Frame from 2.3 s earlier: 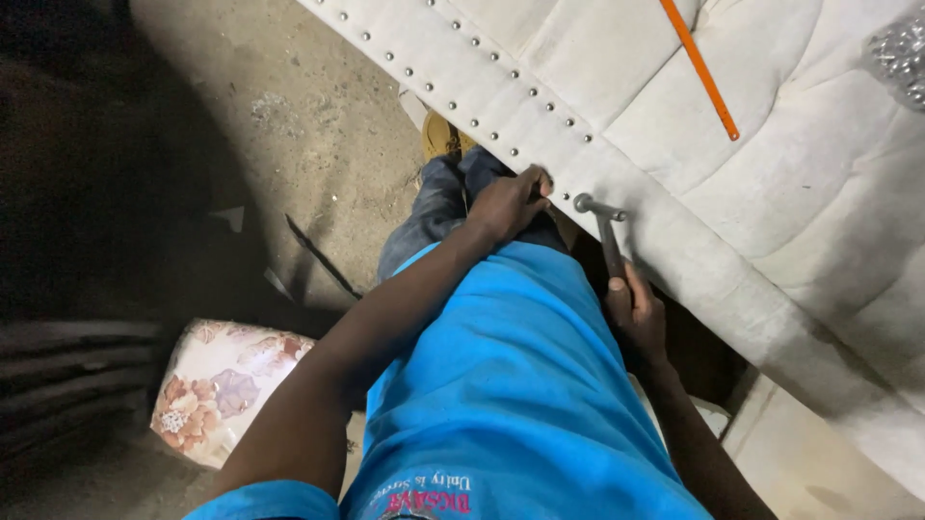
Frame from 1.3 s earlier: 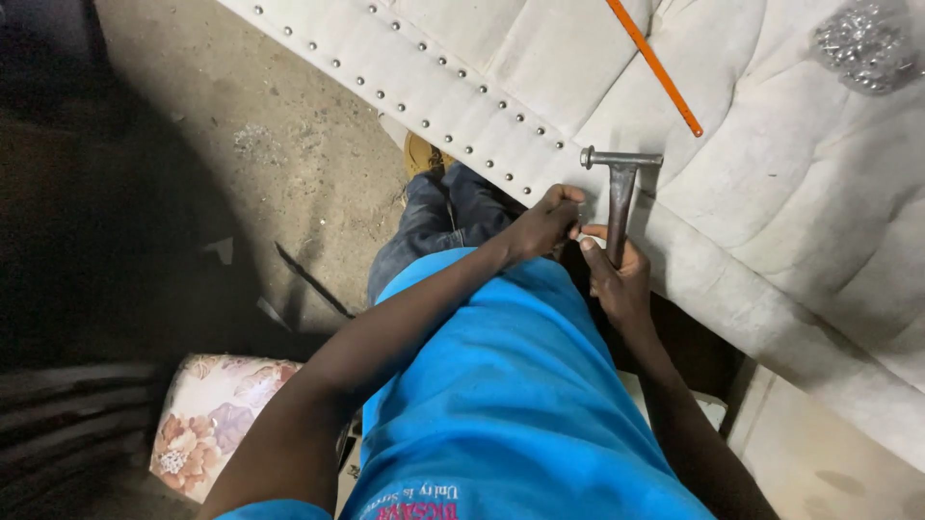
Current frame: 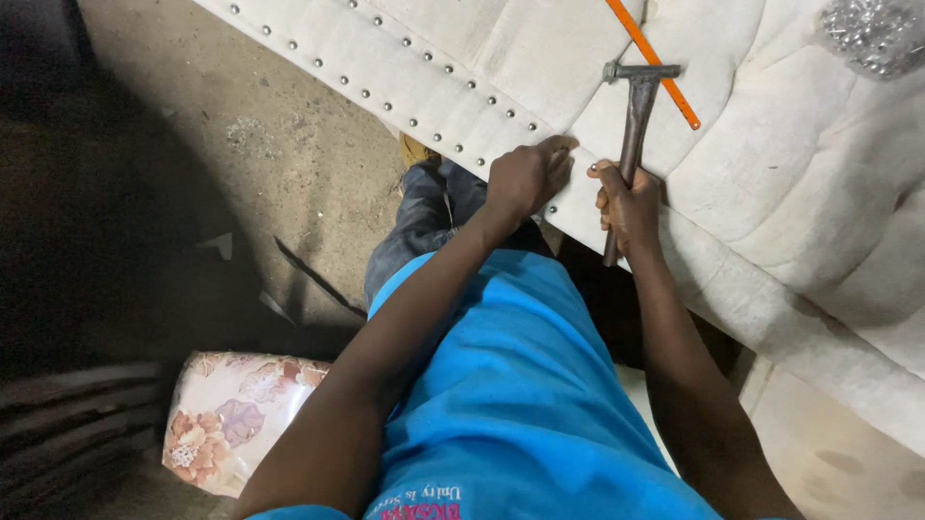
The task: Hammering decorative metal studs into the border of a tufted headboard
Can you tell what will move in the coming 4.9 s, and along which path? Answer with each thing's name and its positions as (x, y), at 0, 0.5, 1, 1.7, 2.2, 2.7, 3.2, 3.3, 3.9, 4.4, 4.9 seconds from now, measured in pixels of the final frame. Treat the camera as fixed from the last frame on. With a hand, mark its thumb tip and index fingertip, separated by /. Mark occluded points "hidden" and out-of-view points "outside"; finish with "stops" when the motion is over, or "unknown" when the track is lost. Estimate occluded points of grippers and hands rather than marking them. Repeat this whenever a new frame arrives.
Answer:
metal hammer with dark handle: (632, 149) (642, 151) (641, 150) (633, 196) (621, 221) (650, 219) (624, 223) (615, 226) (631, 211) (623, 181) (627, 138)
left hand: (567, 164)/(570, 147) (567, 162)/(570, 145) (577, 173)/(583, 155) (586, 171)/(588, 156) (585, 173)/(588, 157) (575, 174)/(577, 148) (568, 178)/(570, 151) (568, 180)/(569, 154) (565, 190)/(582, 181) (589, 167)/(601, 174) (560, 157)/(559, 144)
right hand: (599, 162)/(592, 172) (609, 166)/(600, 173) (599, 163)/(597, 173) (632, 223)/(641, 197) (621, 247)/(637, 216) (642, 253)/(664, 221) (624, 254)/(650, 225) (618, 249)/(636, 218) (595, 225)/(592, 221) (593, 194)/(586, 195) (598, 143)/(588, 161)

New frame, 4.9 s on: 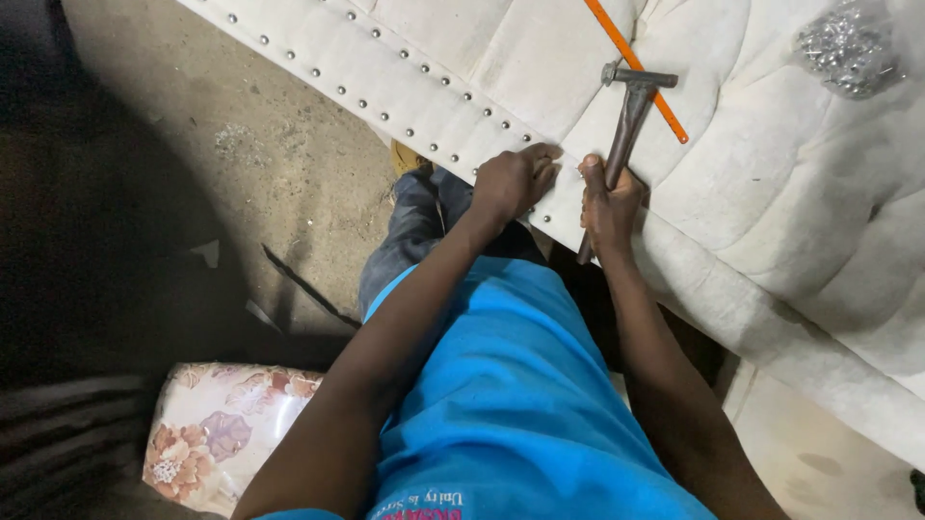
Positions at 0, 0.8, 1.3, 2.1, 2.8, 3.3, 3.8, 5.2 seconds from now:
metal hammer with dark handle: (619, 152) (608, 148) (605, 153) (602, 216) (619, 221) (604, 217) (708, 208) (701, 206)
left hand: (554, 168)/(553, 156) (553, 167)/(553, 155) (559, 171)/(556, 166) (561, 170)/(562, 164) (548, 178)/(545, 156) (548, 183)/(545, 161) (527, 173)/(543, 162) (506, 186)/(541, 190)
right hand: (592, 155)/(582, 173) (572, 146)/(570, 165) (582, 158)/(574, 176) (597, 241)/(616, 210) (603, 249)/(637, 223) (596, 242)/(622, 211) (698, 212)/(706, 222) (732, 89)/(727, 77)

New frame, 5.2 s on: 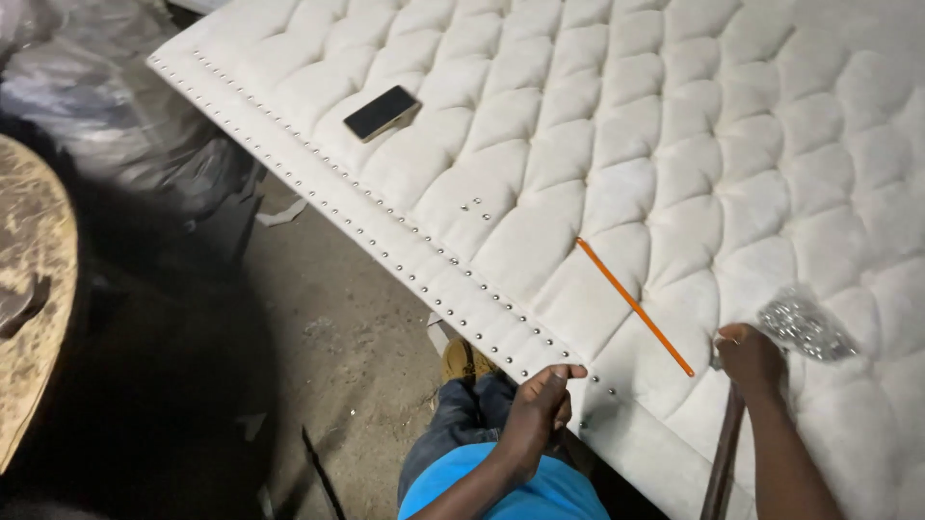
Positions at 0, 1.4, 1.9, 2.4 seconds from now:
left hand: (563, 365)/(586, 375) (515, 356)/(520, 349) (455, 253)/(456, 238) (471, 194)/(472, 190)
right hand: (727, 344)/(722, 336) (581, 408)/(571, 409) (596, 384)/(586, 389) (671, 404)/(656, 414)

